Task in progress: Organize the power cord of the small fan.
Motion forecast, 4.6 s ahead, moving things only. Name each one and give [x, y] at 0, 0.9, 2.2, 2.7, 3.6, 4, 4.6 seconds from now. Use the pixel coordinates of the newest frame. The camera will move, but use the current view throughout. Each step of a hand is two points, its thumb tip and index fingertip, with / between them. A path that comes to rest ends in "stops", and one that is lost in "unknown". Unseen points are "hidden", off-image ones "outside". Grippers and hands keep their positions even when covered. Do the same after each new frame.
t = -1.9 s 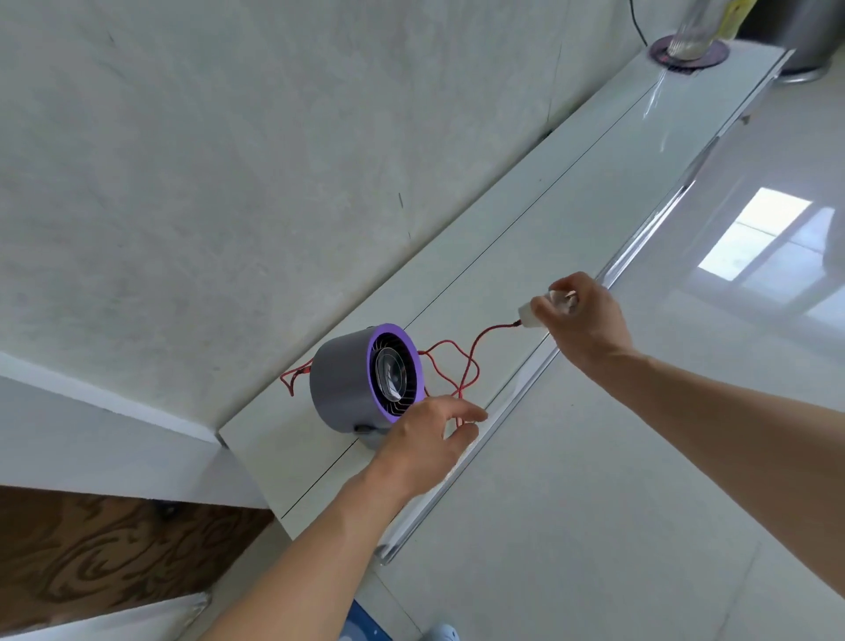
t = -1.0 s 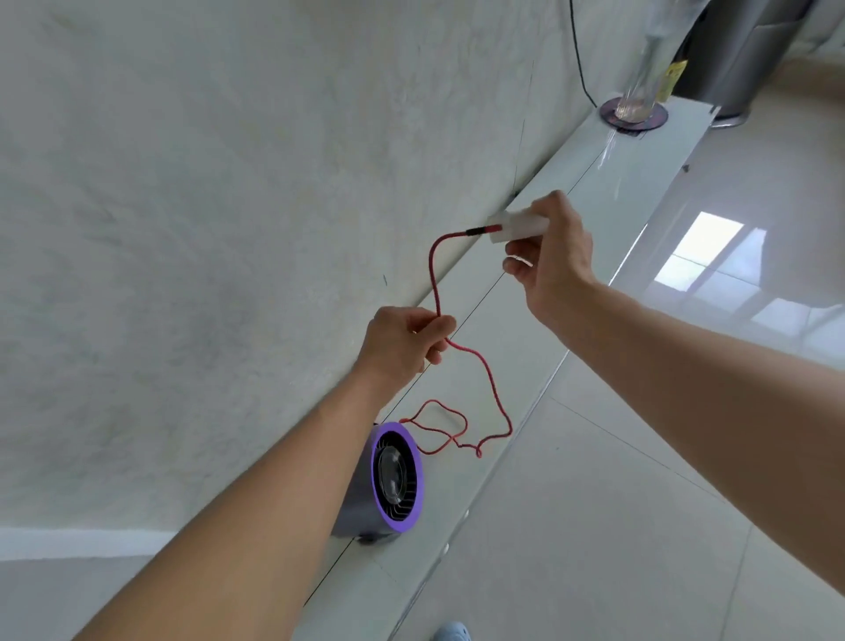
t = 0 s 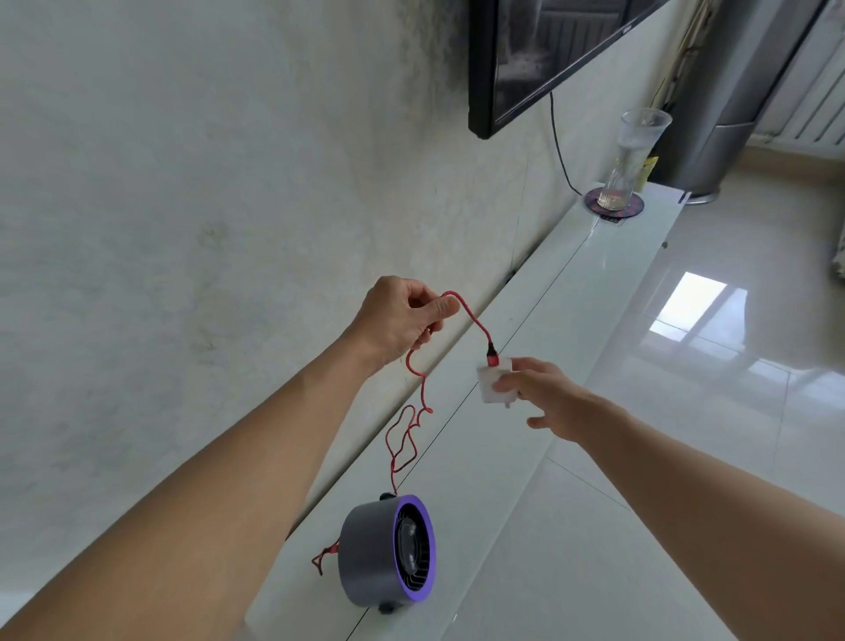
red power cord with white plug: [412, 363] [376, 363] [332, 374] [321, 376] [278, 371] [287, 429] [271, 478]
left hand: [458, 299]/[442, 318] [371, 375]/[373, 392] [316, 422]/[326, 444] [299, 387]/[302, 387] [270, 381]/[288, 358] [218, 429]/[244, 388] [111, 483]/[144, 452]
right hand: [496, 389]/[495, 367] [494, 292]/[499, 293] [407, 292]/[396, 309] [389, 311]/[377, 323] [331, 303]/[314, 323] [353, 314]/[375, 330] [415, 333]/[432, 338]

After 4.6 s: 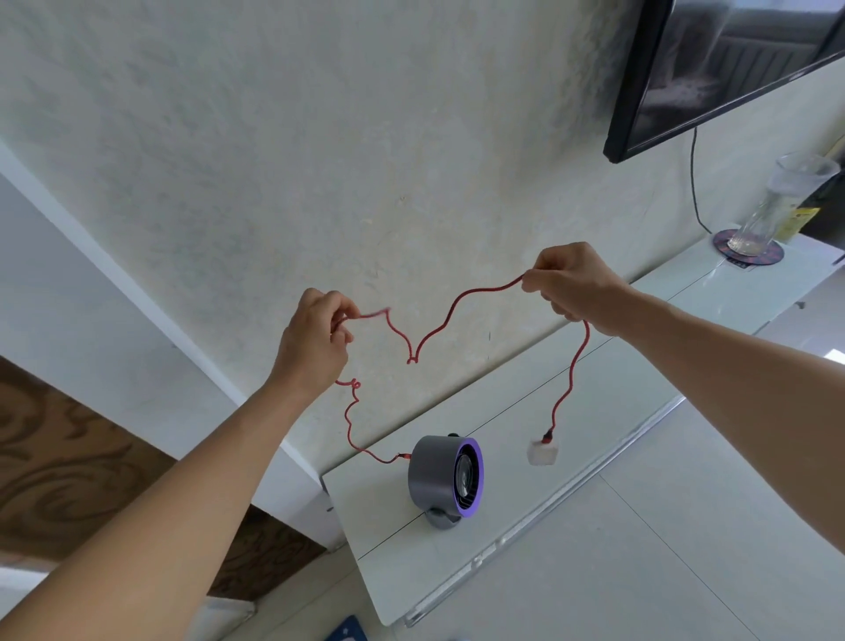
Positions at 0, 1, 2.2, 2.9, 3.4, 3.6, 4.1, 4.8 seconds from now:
red power cord with white plug: [417, 349] [407, 416] outside outside outside outside outside outside
left hand: [333, 326]/[353, 314] [347, 431]/[366, 418] outside outside outside outside outside [415, 590]/[421, 611]
right hand: [528, 285]/[539, 289] [518, 385]/[542, 396] outside outside outside outside outside [449, 616]/[458, 578]

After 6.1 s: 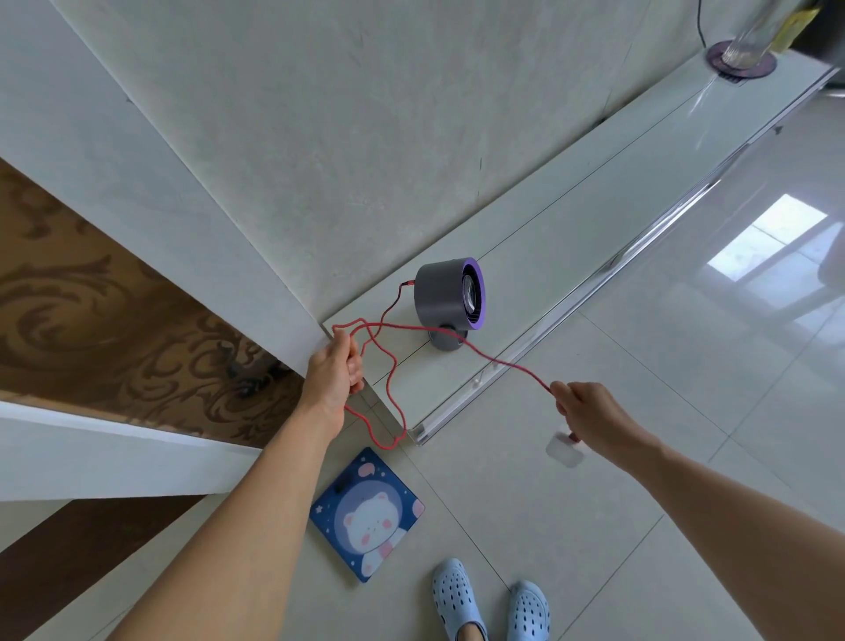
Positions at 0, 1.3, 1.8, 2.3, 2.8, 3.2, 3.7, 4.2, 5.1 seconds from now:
red power cord with white plug: [389, 330] [414, 359] [417, 356] [424, 384] [412, 362] [411, 357] [414, 350] [419, 364] [428, 355]
left hand: [346, 328]/[355, 358] [421, 400]/[457, 432] [416, 370]/[418, 380] [403, 378]/[399, 380] [376, 353]/[389, 369] [381, 371]/[383, 372] [414, 364]/[409, 357] [410, 364]/[402, 363] [426, 352]/[402, 345]
right hand: [556, 390]/[568, 414] [456, 341]/[430, 364] [445, 369]/[427, 385] [459, 370]/[457, 375] [469, 370]/[461, 368] [462, 371]/[456, 369] [455, 372]/[449, 369] [453, 378]/[452, 377] [446, 375]/[449, 383]

